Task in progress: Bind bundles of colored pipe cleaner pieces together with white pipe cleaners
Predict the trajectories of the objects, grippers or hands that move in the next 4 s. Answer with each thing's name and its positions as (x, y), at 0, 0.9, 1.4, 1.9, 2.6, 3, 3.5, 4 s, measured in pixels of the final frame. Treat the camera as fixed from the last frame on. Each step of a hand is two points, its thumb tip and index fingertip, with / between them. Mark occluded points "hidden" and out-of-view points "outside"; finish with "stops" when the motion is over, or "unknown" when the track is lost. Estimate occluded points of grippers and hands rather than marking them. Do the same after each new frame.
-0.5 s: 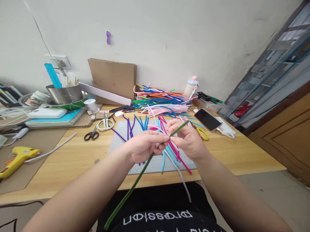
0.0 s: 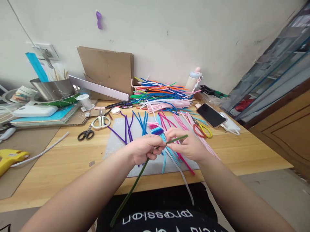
long green pipe cleaner: (141, 172) (152, 144) (52, 197) (48, 198) (49, 196) (53, 192) (79, 178) (78, 212)
scissors with red and yellow handles: (200, 128) (208, 126) (211, 126) (181, 146) (114, 192) (114, 193) (138, 164) (129, 182)
left hand: (166, 145)/(161, 145) (149, 148)/(147, 147) (94, 181)/(96, 184) (93, 182)/(95, 185) (93, 183)/(95, 187) (95, 181)/(95, 185) (90, 173)/(89, 176) (102, 161)/(99, 164)

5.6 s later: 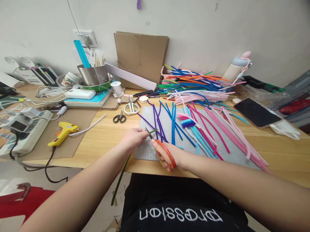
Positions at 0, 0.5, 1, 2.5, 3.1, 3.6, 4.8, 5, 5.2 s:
long green pipe cleaner: (124, 169) (118, 151) (185, 124) hidden hidden hidden hidden hidden hidden
short green pipe cleaner piece: hidden (153, 135) (153, 135) (154, 131) (166, 113) (160, 110) (173, 123) stops
scissors with red and yellow handles: (159, 148) (171, 148) (244, 116) hidden (239, 115) stops
multicolored pipe cleaner bundle with white stems: (186, 121) (186, 121) (186, 121) (186, 121) (186, 120) (187, 115) (177, 134) stops
left hand: (150, 134)/(146, 137) (134, 119)/(133, 120) (146, 111)/(147, 110) (156, 132)/(153, 133) (168, 116)/(165, 119) (163, 111)/(161, 115) (174, 123)/(171, 125) stops
right hand: (150, 139)/(155, 155) (171, 137)/(170, 157) (237, 113)/(243, 121) (187, 86)/(187, 80) (189, 117)/(192, 118) (187, 111)/(191, 113) (177, 120)/(178, 127) stops

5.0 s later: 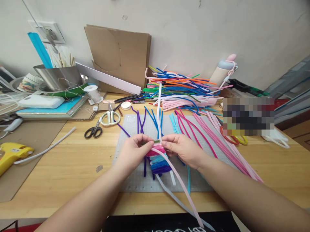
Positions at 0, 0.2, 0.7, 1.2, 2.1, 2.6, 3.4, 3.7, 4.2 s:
short green pipe cleaner piece: (156, 141) (157, 142) (155, 137) (158, 136) (160, 150) (159, 152) (151, 171) (138, 147) hidden
multicolored pipe cleaner bundle with white stems: (159, 160) (159, 160) (162, 154) (164, 153) (168, 164) (168, 169) (167, 175) (152, 139) (152, 115)
left hand: (156, 143)/(153, 144) (157, 144)/(154, 145) (158, 142)/(153, 136) (157, 141)/(151, 139) (162, 152)/(155, 154) (163, 152)/(158, 150) (164, 161)/(160, 158) (142, 130)/(138, 132) (141, 115)/(134, 118)
right hand: (160, 144)/(160, 146) (159, 143)/(161, 146) (163, 136)/(164, 139) (165, 136)/(168, 138) (160, 147)/(162, 148) (160, 153)/(164, 150) (162, 160)/(164, 151) (183, 119)/(184, 119) (158, 140)/(148, 110)

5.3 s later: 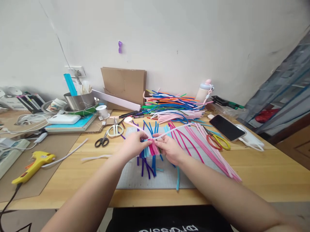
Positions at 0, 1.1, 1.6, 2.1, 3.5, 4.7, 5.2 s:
multicolored pipe cleaner bundle with white stems: (150, 149) (149, 157) (149, 157) (146, 155) (148, 158) (149, 157) (148, 161)
left hand: (152, 141)/(148, 141) (152, 149)/(153, 151) (153, 147)/(152, 151) (151, 144)/(149, 149) (153, 149)/(149, 150) (152, 151)/(153, 152) (153, 151)/(153, 156)
right hand: (154, 141)/(154, 136) (154, 153)/(151, 154) (153, 151)/(155, 152) (153, 148)/(155, 154) (153, 149)/(153, 153) (157, 150)/(156, 152) (157, 153)/(156, 157)

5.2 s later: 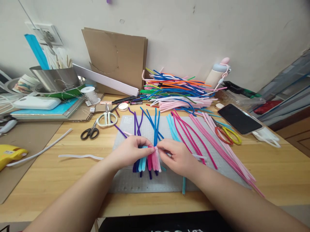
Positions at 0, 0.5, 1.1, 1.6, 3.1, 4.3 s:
multicolored pipe cleaner bundle with white stems: (148, 160) (147, 162) (146, 164) (147, 171) (147, 170) (144, 170)
left hand: (155, 149)/(153, 154) (155, 150)/(154, 155) (156, 153)/(154, 157) (158, 161)/(156, 163) (157, 159)/(156, 160) (157, 161)/(154, 158)
right hand: (159, 151)/(158, 156) (159, 153)/(166, 161) (157, 148)/(159, 156) (152, 161)/(152, 163) (155, 158)/(158, 155) (154, 157)/(155, 153)

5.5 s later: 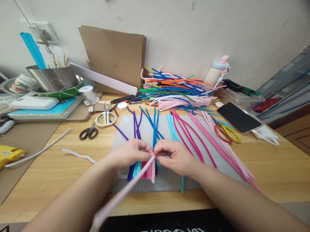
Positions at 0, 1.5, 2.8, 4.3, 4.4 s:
multicolored pipe cleaner bundle with white stems: (143, 169) (139, 171) (148, 154) stops
left hand: (155, 159)/(153, 160) (152, 161)/(151, 161) (153, 146)/(150, 142) (151, 140)/(148, 140) (152, 140)/(148, 139)
right hand: (159, 158)/(154, 158) (152, 160)/(157, 164) (159, 150)/(158, 156) (159, 150)/(157, 152) (157, 149)/(157, 149)

